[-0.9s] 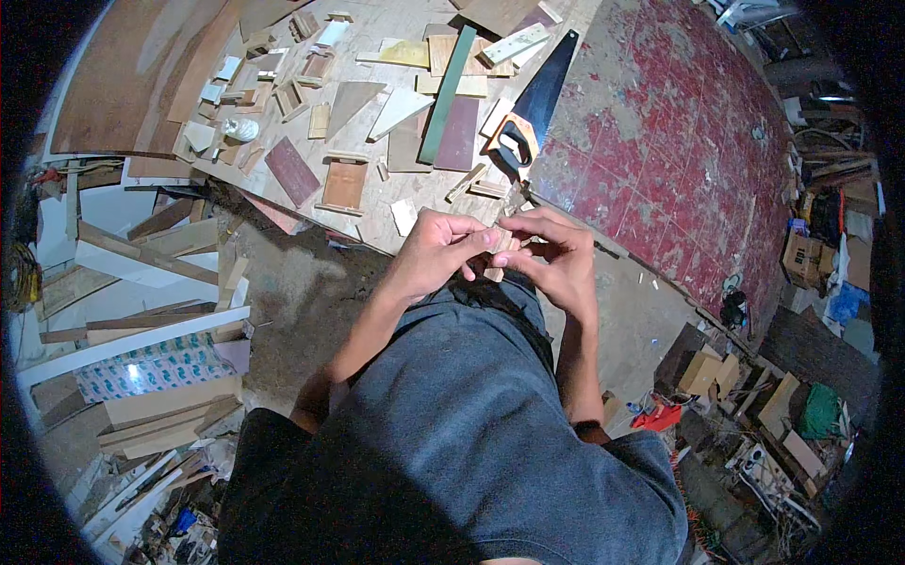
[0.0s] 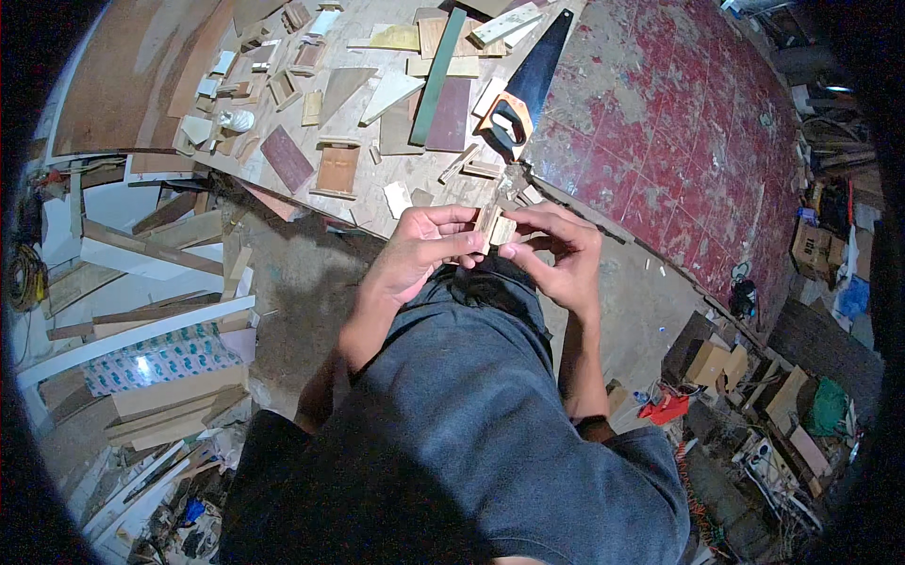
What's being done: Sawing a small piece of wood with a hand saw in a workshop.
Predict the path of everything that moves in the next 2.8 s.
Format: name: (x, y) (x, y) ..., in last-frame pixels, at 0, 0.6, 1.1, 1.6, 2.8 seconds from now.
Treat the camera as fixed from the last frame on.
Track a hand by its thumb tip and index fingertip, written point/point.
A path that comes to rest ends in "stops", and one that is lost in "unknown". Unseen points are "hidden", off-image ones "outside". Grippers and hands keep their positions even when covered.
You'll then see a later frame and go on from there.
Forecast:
small pale wood block: (503, 232) (510, 233) (496, 217) (492, 222) (231, 216)
thin flat wood piece: (486, 227) (493, 226) (474, 217) hidden (257, 213)
left hand: (477, 237)/(487, 219) (488, 236)/(496, 217) (473, 220)/(475, 203) (462, 223)/(457, 220) (226, 220)/(232, 207)
right hand: (508, 247)/(511, 213) (512, 250)/(516, 216) (504, 233)/(502, 203) (491, 234)/(497, 211) (244, 133)/(247, 118)

